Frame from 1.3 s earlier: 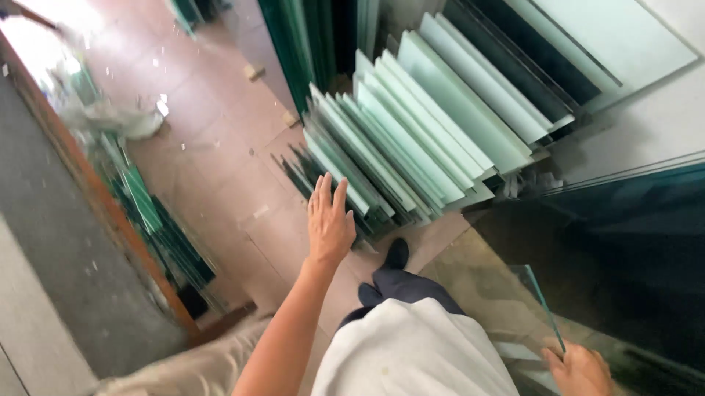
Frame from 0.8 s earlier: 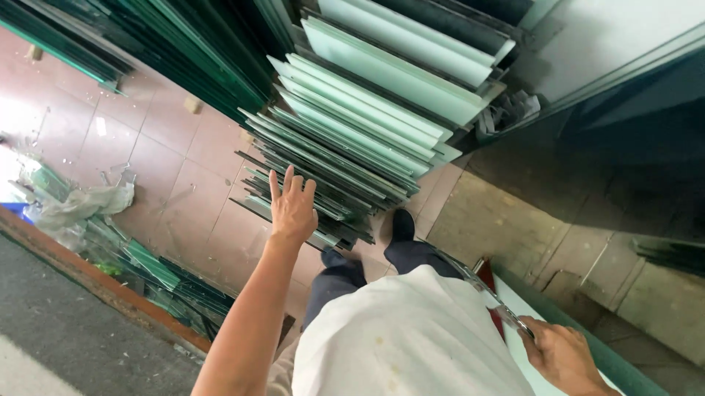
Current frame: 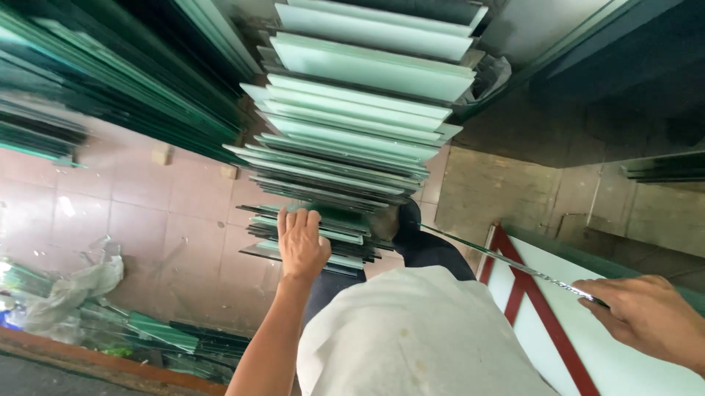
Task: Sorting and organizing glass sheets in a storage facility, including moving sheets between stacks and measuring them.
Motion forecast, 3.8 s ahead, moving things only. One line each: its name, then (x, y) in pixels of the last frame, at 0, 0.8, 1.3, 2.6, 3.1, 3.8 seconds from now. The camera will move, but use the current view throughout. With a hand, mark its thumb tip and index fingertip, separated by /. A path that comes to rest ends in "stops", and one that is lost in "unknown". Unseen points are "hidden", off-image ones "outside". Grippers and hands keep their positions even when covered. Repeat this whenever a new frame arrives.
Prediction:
clear glass sheet: (501, 261) (436, 267) (387, 260) (277, 224) (272, 213) hidden
bunch of small glass sheets: (311, 234) (279, 259) (261, 273) (255, 285) (251, 266) (284, 219)
left hand: (315, 237)/(317, 224) (312, 260)/(302, 260) (301, 271)/(294, 268) (271, 286)/(233, 283) (266, 273)/(226, 264) (316, 201)/(304, 199)
right hand: (586, 303)/(574, 287) (511, 308)/(506, 287) (456, 291)/(454, 276) (302, 222)/(309, 218) (275, 265)/(291, 240) (325, 236)/(329, 206)

